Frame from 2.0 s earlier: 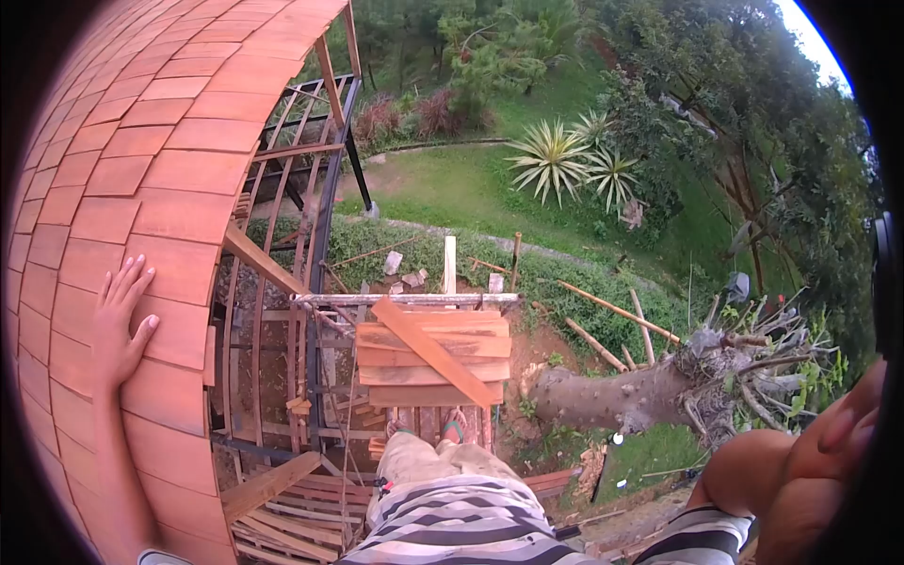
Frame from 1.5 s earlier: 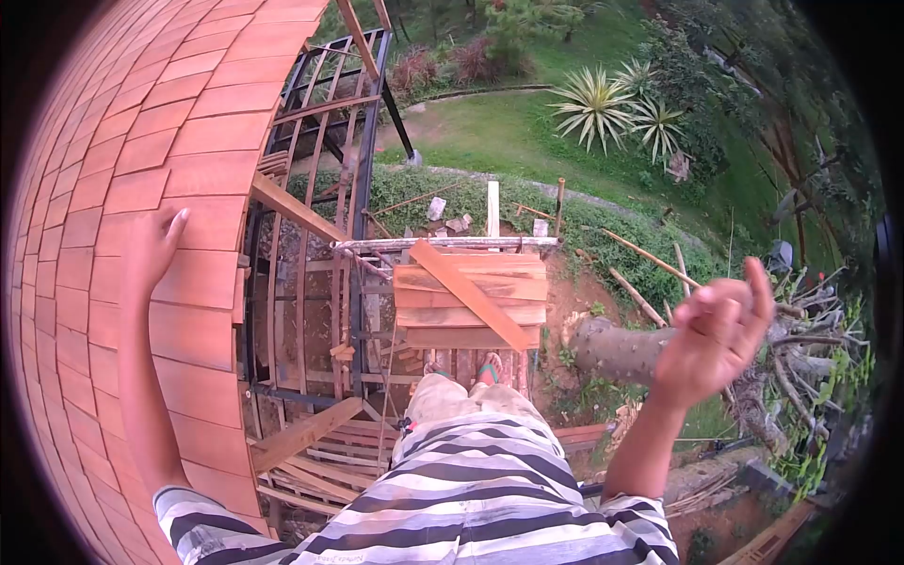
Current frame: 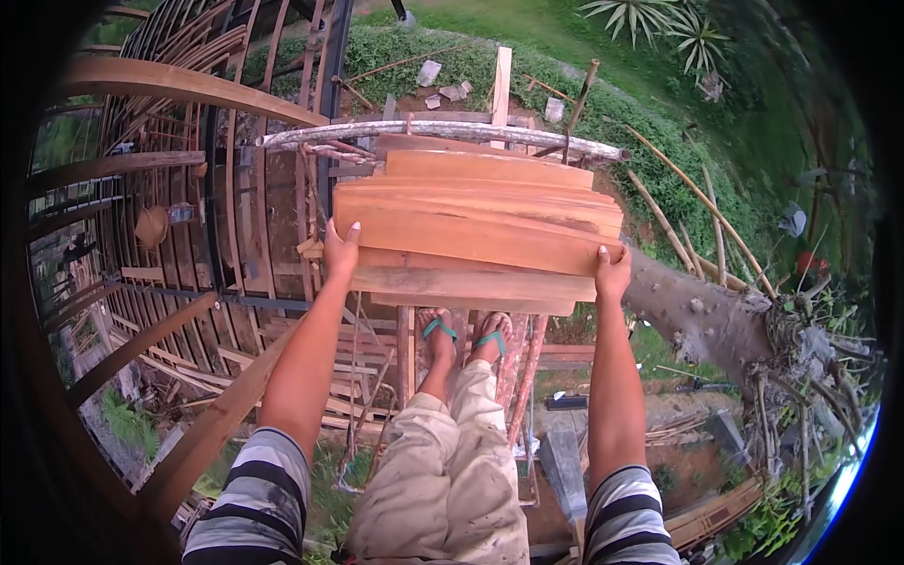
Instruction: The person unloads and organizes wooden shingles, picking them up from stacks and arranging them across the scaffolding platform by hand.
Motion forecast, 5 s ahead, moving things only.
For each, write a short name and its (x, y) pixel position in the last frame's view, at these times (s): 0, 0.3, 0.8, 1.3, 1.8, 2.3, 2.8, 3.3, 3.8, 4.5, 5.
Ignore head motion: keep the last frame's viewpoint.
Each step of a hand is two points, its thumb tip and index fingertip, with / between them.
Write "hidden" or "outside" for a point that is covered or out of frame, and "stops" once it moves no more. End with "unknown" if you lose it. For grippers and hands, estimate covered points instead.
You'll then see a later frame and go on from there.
bundle of plain orange shingles: (477, 236) (474, 234) (475, 249) (472, 294) (474, 261) (473, 254) (469, 267) (470, 274) (464, 316) (465, 271) (460, 259)
left hand: (351, 224)/(332, 215) (351, 226)/(338, 217) (349, 253)/(337, 248) (346, 298)/(340, 296) (357, 258)/(337, 255) (347, 230)/(339, 234) (347, 237)/(351, 241) (343, 244)/(345, 250) (336, 283)/(340, 291) (347, 246)/(333, 251) (350, 231)/(341, 235)
right hand: (602, 247)/(624, 245) (606, 245)/(626, 244) (612, 249)/(631, 239) (602, 286)/(620, 272) (610, 261)/(621, 263) (601, 247)/(620, 240) (596, 260)/(602, 256) (599, 270)/(606, 267) (588, 311)/(599, 309) (584, 269)/(598, 264) (584, 255)/(593, 251)

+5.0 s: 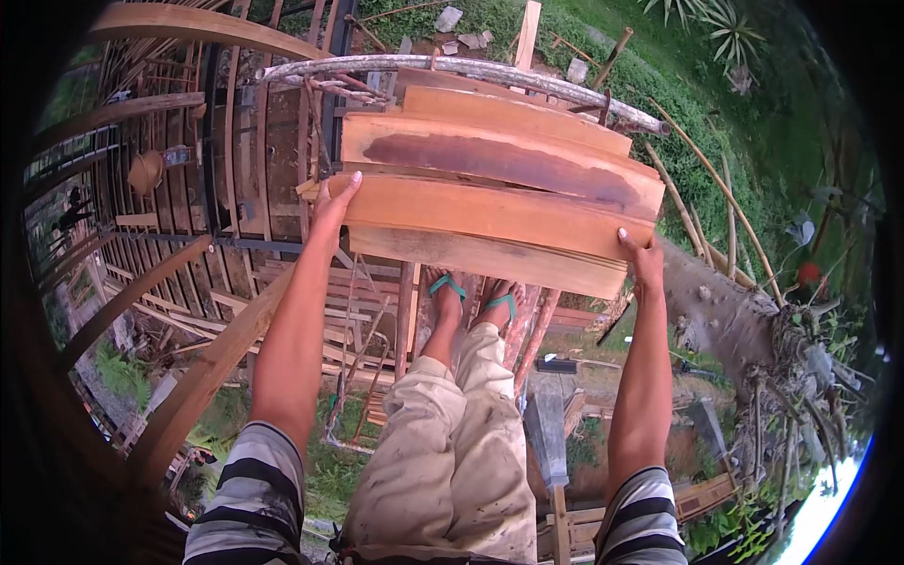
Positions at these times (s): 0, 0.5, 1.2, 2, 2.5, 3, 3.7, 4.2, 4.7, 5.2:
bundle of plain orange shingles: (492, 218) (489, 222) (496, 264) (552, 253) (560, 235) (531, 284) (519, 266) (524, 270) (528, 270) (598, 433)
bundle of dark-stained shingles: hidden hidden (497, 153) (497, 153) (497, 153) (535, 168) (531, 170) (528, 214) (544, 198) (555, 268)
left hand: (358, 173)/(347, 178) (356, 181)/(347, 185) (362, 249)/(356, 251) (389, 293)/(405, 313) (495, 210)/(501, 136) (507, 198)/(516, 137) (512, 204)/(520, 138) (508, 237)/(525, 187) (516, 209)/(523, 169) (468, 315)/(470, 246)
right hand: (623, 230)/(631, 226) (632, 226)/(633, 224) (645, 263)/(656, 277) (557, 238)/(595, 262) (558, 223)/(594, 238) (571, 270)/(577, 293) (561, 256)/(563, 289) (564, 259)/(566, 285) (556, 262)/(561, 294) (632, 457)/(628, 440)

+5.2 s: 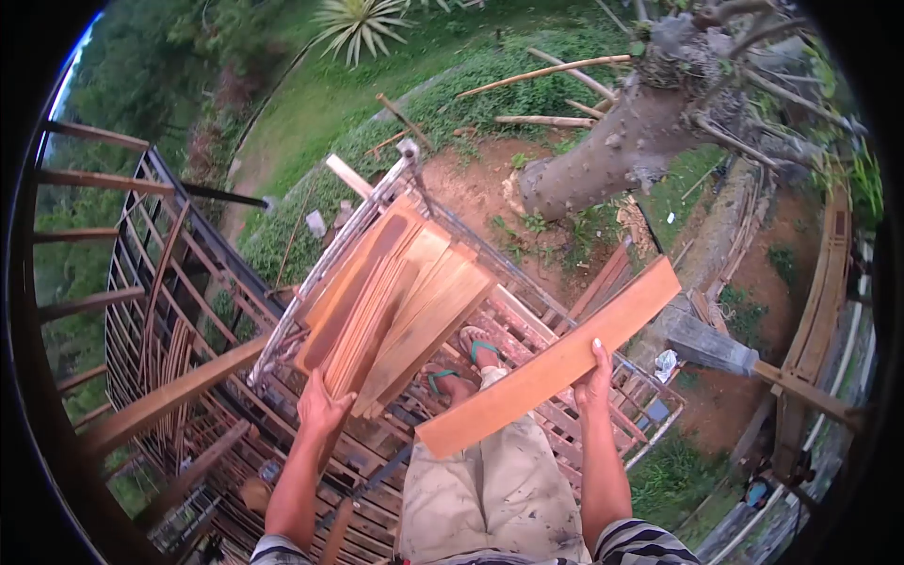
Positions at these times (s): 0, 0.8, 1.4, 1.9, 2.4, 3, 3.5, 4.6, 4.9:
bundle of plain orange shingles: (554, 364) (654, 546) outside (596, 544) (617, 479) stops
bundle of dark-stained shingles: (362, 346) (499, 445) (595, 393) (650, 439) (666, 452) (666, 443) (661, 449) (597, 474) (595, 470)
left hand: (354, 401)/(324, 378) (486, 452)/(468, 406) (553, 428)/(556, 379) (639, 464)/(647, 433) (668, 470)/(679, 449) (667, 464)/(677, 445) (664, 463)/(678, 446) (635, 438)/(638, 424) (625, 439)/(633, 424)
right hand: (597, 348)/(596, 337) outside/(653, 557) outside outside/(567, 557) (610, 495)/(597, 488) (611, 491)/(607, 487) (605, 491)/(598, 485) (558, 511)/(547, 518) (559, 509)/(556, 507)

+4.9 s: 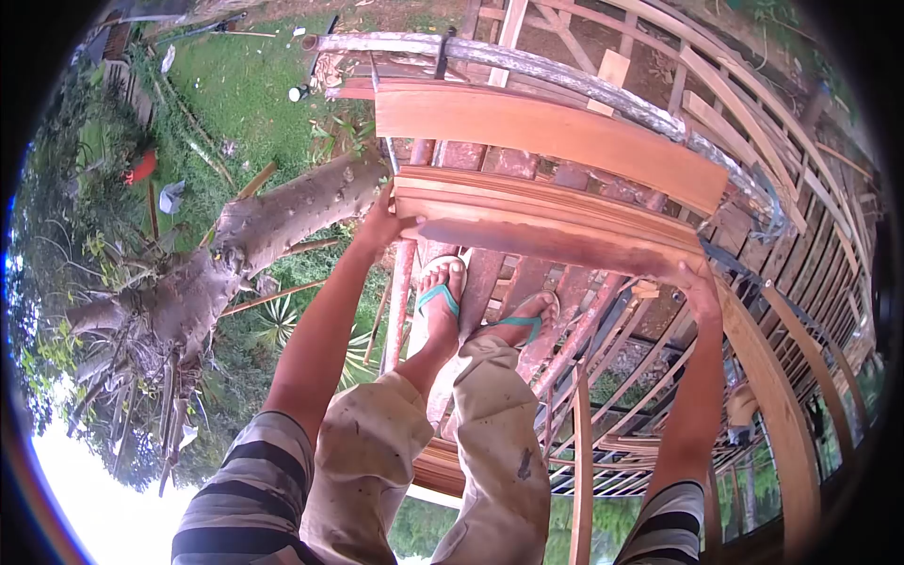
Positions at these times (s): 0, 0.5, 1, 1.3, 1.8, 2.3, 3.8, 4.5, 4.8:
bundle of dark-stained shingles: (548, 226) (540, 208) (540, 195) (538, 192) (501, 194) stops
left hand: (426, 216)/(402, 183) (398, 198)/(380, 160) (400, 169)/(389, 146) (380, 168)/(372, 164) (398, 439)/(406, 423) (432, 531)/(441, 523) (482, 502)/(494, 494) (487, 503)/(498, 493) (494, 511)/(504, 501)
right hand: (683, 258)/(685, 242) (669, 271)/(695, 240) (674, 242)/(680, 228) (684, 252)/(693, 244) (543, 477)/(546, 472) (517, 511)/(525, 494) (372, 471)/(364, 462) stops

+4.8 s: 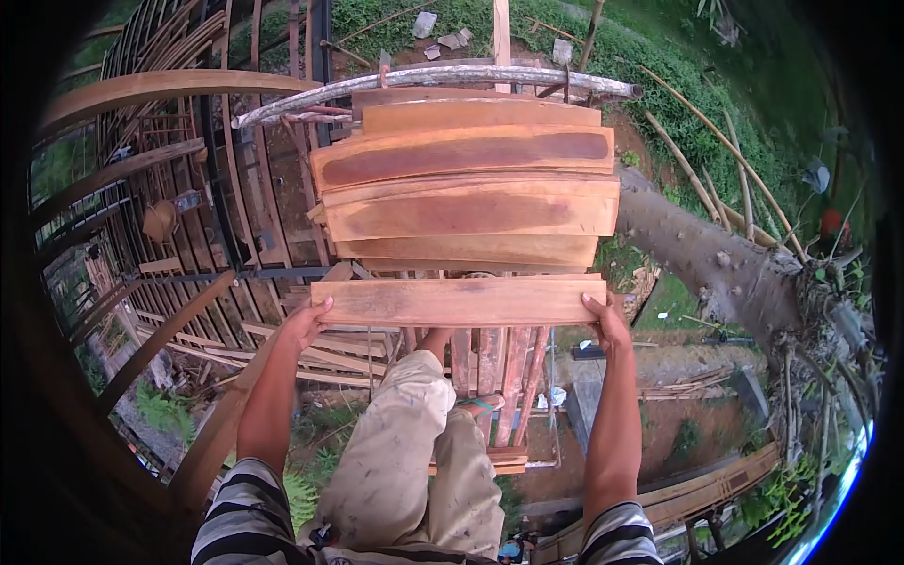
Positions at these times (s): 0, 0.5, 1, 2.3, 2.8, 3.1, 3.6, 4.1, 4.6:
bundle of pale greyish shingles: (459, 301) (456, 218) (472, 350) (480, 446) stops
bundle of tan shingles with a reddish patch: (469, 212) (469, 212) (469, 212) (469, 212) (469, 212) (469, 212) (469, 212) (469, 207) (478, 228)
left hand: (330, 298)/(329, 289) (329, 246)/(315, 209) (350, 321)/(345, 282) (522, 445)/(531, 436) (499, 378)/(505, 361) (403, 287)/(394, 279) (300, 217)/(308, 219) (331, 196)/(334, 200) (331, 193)/(330, 203)
right hand: (584, 293)/(593, 284) (602, 241)/(621, 203) (559, 387)/(576, 362) (414, 443)/(407, 432) (436, 439)/(433, 439) (499, 414)/(500, 410) (607, 243)/(619, 238) (599, 191)/(612, 186) (604, 234)/(610, 228)

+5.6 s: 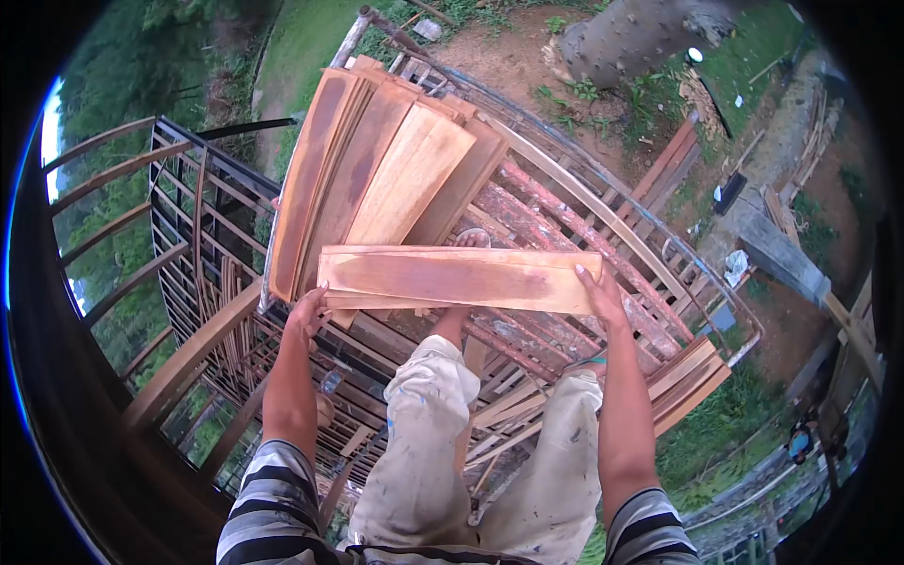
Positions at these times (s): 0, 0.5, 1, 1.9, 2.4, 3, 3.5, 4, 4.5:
bundle of tan shingles with a reddish patch: (459, 278) (599, 353) (634, 380) (633, 369) (637, 366) stops
bundle of light yellow shingles: (410, 177) (410, 177) (410, 177) (410, 177) (410, 177) (410, 177) (410, 177) (410, 177) (367, 226)
left hand: (324, 284)/(328, 290) (532, 242)/(524, 218) (673, 320)/(678, 304) (678, 316)/(690, 321) (687, 328)/(689, 309) (652, 326)/(661, 298) (416, 293)/(409, 284) (320, 327)/(338, 327) (327, 301)/(339, 303)
right hand: (579, 270)/(586, 258) (623, 436)/(636, 423) (570, 440)/(580, 442) (562, 416)/(571, 421) (576, 416)/(571, 411) (566, 415)/(558, 417) (551, 407)/(556, 401) (467, 119)/(475, 129) (407, 129)/(429, 103)

